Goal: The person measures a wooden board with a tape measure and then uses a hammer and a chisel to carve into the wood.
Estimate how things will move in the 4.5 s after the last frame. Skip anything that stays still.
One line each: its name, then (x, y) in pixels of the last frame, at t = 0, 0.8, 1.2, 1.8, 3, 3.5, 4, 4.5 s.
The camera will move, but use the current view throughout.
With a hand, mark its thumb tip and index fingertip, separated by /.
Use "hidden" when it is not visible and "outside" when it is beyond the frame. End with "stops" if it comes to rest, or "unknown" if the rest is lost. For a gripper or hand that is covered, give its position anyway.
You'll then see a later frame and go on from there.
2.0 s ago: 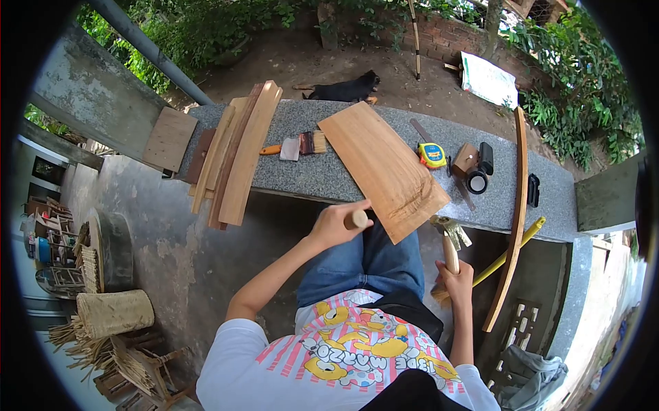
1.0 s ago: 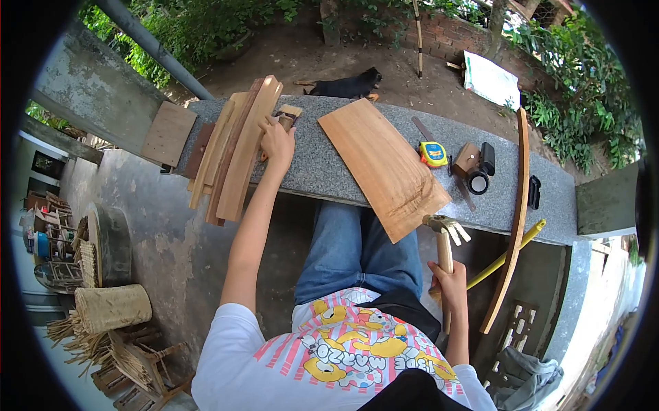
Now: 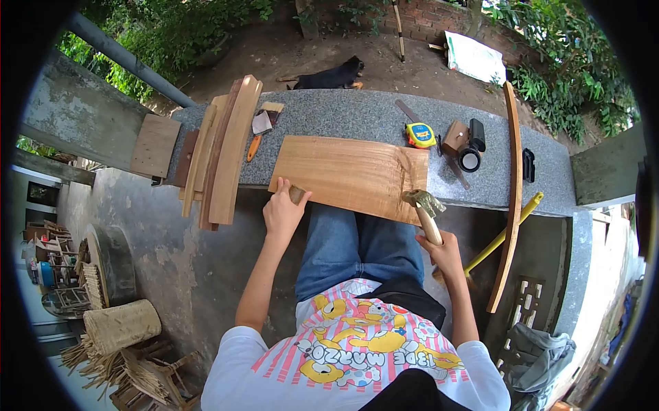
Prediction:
wooden-handled chisel: (293, 194) (403, 198) (406, 199) (419, 198) (370, 180) (333, 178) (359, 173) (431, 185)
claw hammer: (430, 226) (474, 255) (468, 256) (511, 257) (476, 226) (429, 213) (453, 224) (505, 248)
left hand: (310, 193)/(284, 182) (425, 215)/(434, 201) (431, 210)/(441, 198) (443, 212)/(446, 199) (401, 190)/(403, 176) (373, 177)/(363, 175) (397, 181)/(391, 173) (463, 202)/(464, 189)
right hand: (418, 237)/(426, 244) (459, 259)/(460, 269) (452, 257)/(454, 267) (495, 258)/(490, 260) (449, 225)/(453, 240) (405, 218)/(410, 232) (432, 235)/(437, 245) (483, 240)/(486, 251)

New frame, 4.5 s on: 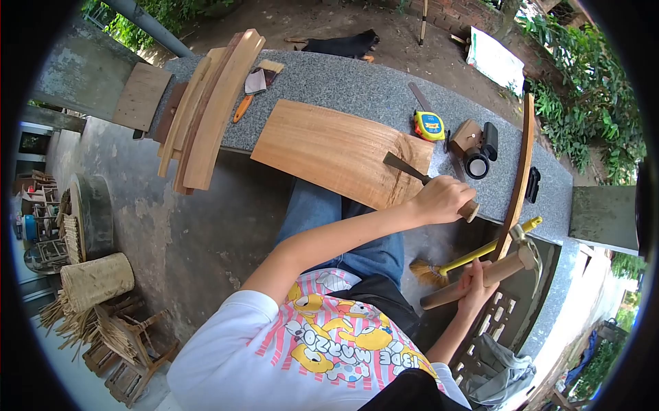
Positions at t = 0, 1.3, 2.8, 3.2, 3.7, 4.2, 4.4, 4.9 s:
wooden-handled chisel: (431, 185) (383, 154) (315, 135) (290, 135) (410, 167) (386, 155) (386, 153) (358, 137)
claw hammer: (495, 271) (447, 221) (408, 178) (435, 203) (493, 264) (460, 233) (481, 238) (428, 204)
left hand: (462, 210)/(466, 198) (423, 174)/(422, 162) (353, 145)/(347, 137) (343, 150)/(320, 135) (433, 194)/(434, 178) (411, 175)/(411, 161) (411, 171)/(408, 159) (383, 152)/(379, 141)
right hand: (475, 258)/(475, 269) (421, 228)/(426, 238) (378, 189)/(385, 202) (406, 214)/(411, 229) (470, 262)/(472, 271) (438, 237)/(441, 247) (449, 233)/(452, 246) (403, 214)/(410, 226)

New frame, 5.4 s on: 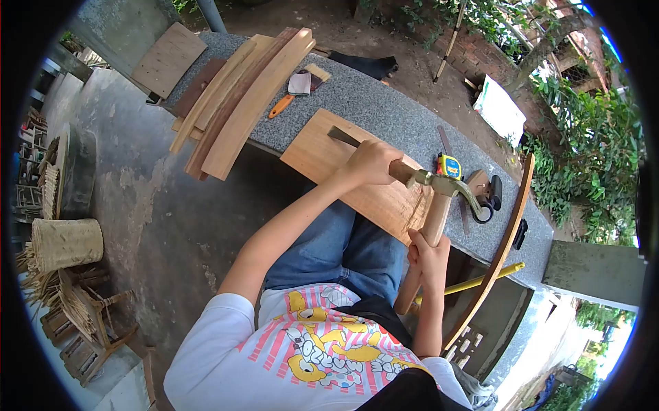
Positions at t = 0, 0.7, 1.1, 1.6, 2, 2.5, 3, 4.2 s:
wooden-handled chisel: (373, 154) (380, 153) (447, 203) (437, 191) (424, 177) (399, 157) (382, 142) (433, 186)
claw hammer: (435, 222) (455, 250) (494, 301) (493, 279) (481, 261) (486, 244) (447, 208) (472, 261)
left hand: (394, 173)/(394, 162) (403, 169)/(402, 159) (460, 225)/(463, 217) (452, 211)/(452, 203) (445, 199)/(447, 186) (423, 178)/(420, 167) (407, 160)/(403, 149) (453, 206)/(450, 199)
right hand: (412, 230)/(416, 241) (433, 255)/(436, 268) (476, 295)/(474, 303) (473, 272)/(472, 284) (460, 258)/(462, 267) (460, 243)/(463, 251) (423, 211)/(426, 222) (452, 262)/(454, 271)

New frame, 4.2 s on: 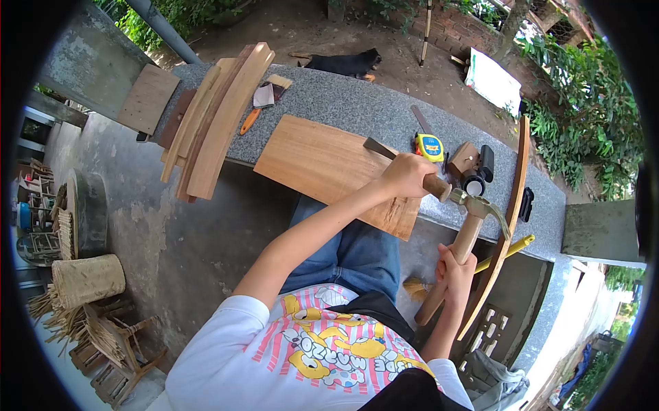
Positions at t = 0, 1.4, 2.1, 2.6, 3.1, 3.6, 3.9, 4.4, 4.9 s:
wooden-handled chisel: (408, 169) (335, 134) (378, 183) (387, 197) (363, 177) (332, 169) (310, 161) (310, 161) (401, 193)
claw hammer: (463, 242) (428, 192) (455, 258) (447, 259) (439, 252) (443, 244) (399, 225) (402, 224) (475, 285)
left hand: (434, 186)/(428, 179) (362, 146)/(356, 137) (403, 203)/(403, 191) (408, 221)/(412, 209) (389, 196)/(389, 185) (357, 182)/(355, 172) (339, 172)/(335, 159) (340, 170)/(334, 162) (427, 211)/(426, 203)
right hand: (441, 246)/(444, 256) (399, 200)/(405, 214) (428, 266)/(434, 275) (424, 264)/(429, 273) (418, 259)/(422, 272) (412, 246)/(417, 259) (380, 235)/(387, 248) (384, 236)/(391, 249) (452, 281)/(454, 291)

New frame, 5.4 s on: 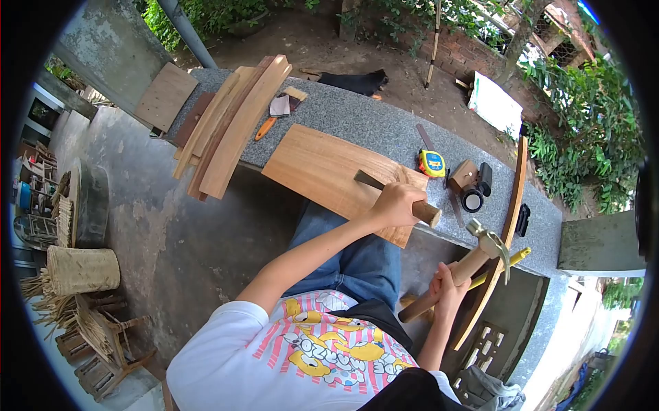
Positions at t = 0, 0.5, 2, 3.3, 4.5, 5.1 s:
wooden-handled chisel: (397, 197) (382, 188) (333, 160) (331, 174) (345, 178) (341, 173)
claw hammer: (466, 267) (436, 254) (430, 225) (428, 235) (477, 252) (444, 234)
left hand: (419, 215)/(420, 204) (403, 203)/(404, 191) (360, 169)/(355, 161) (357, 190)/(356, 181) (368, 190)/(368, 179) (368, 183)/(364, 173)
right hand: (440, 265)/(441, 275) (415, 256)/(419, 267) (402, 229)/(407, 242) (407, 243)/(413, 256) (449, 248)/(457, 255) (416, 238)/(422, 248)

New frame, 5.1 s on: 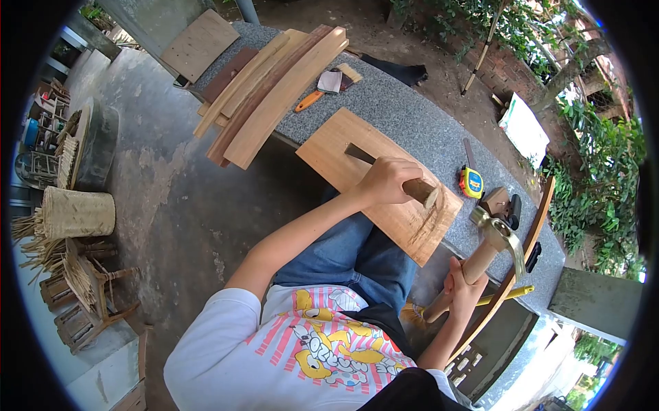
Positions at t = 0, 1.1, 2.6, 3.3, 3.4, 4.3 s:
wooden-handled chisel: (390, 174) (388, 176) (373, 164) (417, 225) (418, 225) (402, 209)
claw hammer: (477, 263) (452, 253) (448, 253) (483, 317) (464, 302) (446, 284)
left hand: (415, 191)/(415, 181) (404, 194)/(411, 185) (400, 180)/(394, 173) (432, 251)/(442, 238) (434, 248)/(442, 237) (420, 233)/(426, 221)
right hand: (449, 259)/(452, 270) (429, 251)/(430, 264) (430, 256)/(433, 271) (462, 304)/(460, 313) (442, 294)/(442, 305) (430, 282)/(431, 292)

